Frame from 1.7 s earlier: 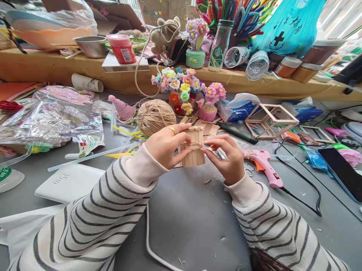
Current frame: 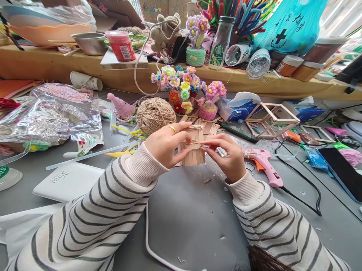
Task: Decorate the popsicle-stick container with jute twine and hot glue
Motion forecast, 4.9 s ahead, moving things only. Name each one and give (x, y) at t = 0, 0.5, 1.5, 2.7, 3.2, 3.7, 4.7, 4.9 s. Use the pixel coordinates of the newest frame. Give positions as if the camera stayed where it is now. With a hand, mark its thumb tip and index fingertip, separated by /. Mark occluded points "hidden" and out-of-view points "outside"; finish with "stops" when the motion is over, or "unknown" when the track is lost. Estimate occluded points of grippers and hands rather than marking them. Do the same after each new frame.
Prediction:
left hand: (191, 146)/(189, 143) (190, 146)/(190, 143) (191, 147)/(190, 143) (192, 146)/(190, 143) (191, 147)/(189, 143) (189, 147)/(189, 143) (196, 156)/(191, 144) (193, 150)/(191, 145)
right hand: (204, 148)/(201, 144) (204, 147)/(201, 146) (207, 146)/(202, 146) (203, 145)/(204, 145) (204, 144)/(206, 146) (200, 150)/(200, 153) (204, 145)/(200, 146) (204, 145)/(201, 145)

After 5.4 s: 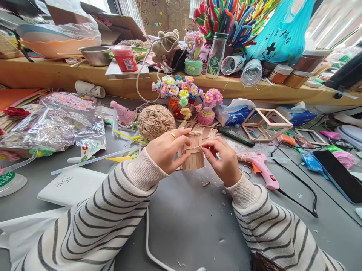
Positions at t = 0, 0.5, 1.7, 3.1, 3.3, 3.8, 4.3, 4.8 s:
left hand: (189, 152)/(188, 147) (189, 151)/(188, 148) (190, 148)/(189, 147) (188, 146)/(187, 148) (188, 146)/(186, 147) (186, 144)/(187, 146) (187, 147)/(190, 145) (184, 146)/(189, 146)
right hand: (203, 148)/(201, 149) (202, 148)/(201, 149) (201, 147)/(202, 150) (203, 150)/(200, 150) (203, 150)/(200, 150) (203, 151)/(199, 151) (208, 149)/(199, 150) (198, 155)/(199, 151)

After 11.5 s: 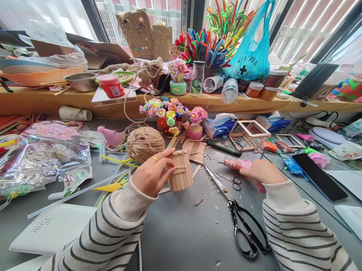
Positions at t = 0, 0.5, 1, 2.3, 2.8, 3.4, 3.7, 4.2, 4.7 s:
pink hot glue gun: (247, 168) (224, 153) (220, 151) (217, 154) stops
right hand: (241, 167)/(252, 175) (223, 161)/(229, 158) (219, 161)/(227, 154) (218, 163)/(226, 155) (219, 162)/(225, 155) (220, 162)/(225, 155) stops

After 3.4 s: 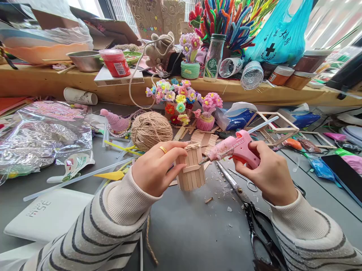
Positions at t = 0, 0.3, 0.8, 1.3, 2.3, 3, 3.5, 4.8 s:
pink hot glue gun: (238, 148) (238, 148) (238, 147) (238, 147) (239, 147) (241, 146) (252, 138) (233, 141)
left hand: (183, 161)/(187, 158) (182, 161)/(186, 158) (181, 161)/(186, 157) (182, 160)/(185, 157) (182, 160)/(185, 157) (182, 160)/(185, 158) (181, 157)/(187, 147) (180, 156)/(190, 148)
right hand: (237, 158)/(244, 150) (237, 158)/(245, 151) (238, 157)/(247, 153) (239, 158)/(246, 152) (239, 157)/(247, 151) (241, 158)/(249, 151) (243, 151)/(258, 142) (228, 153)/(242, 142)

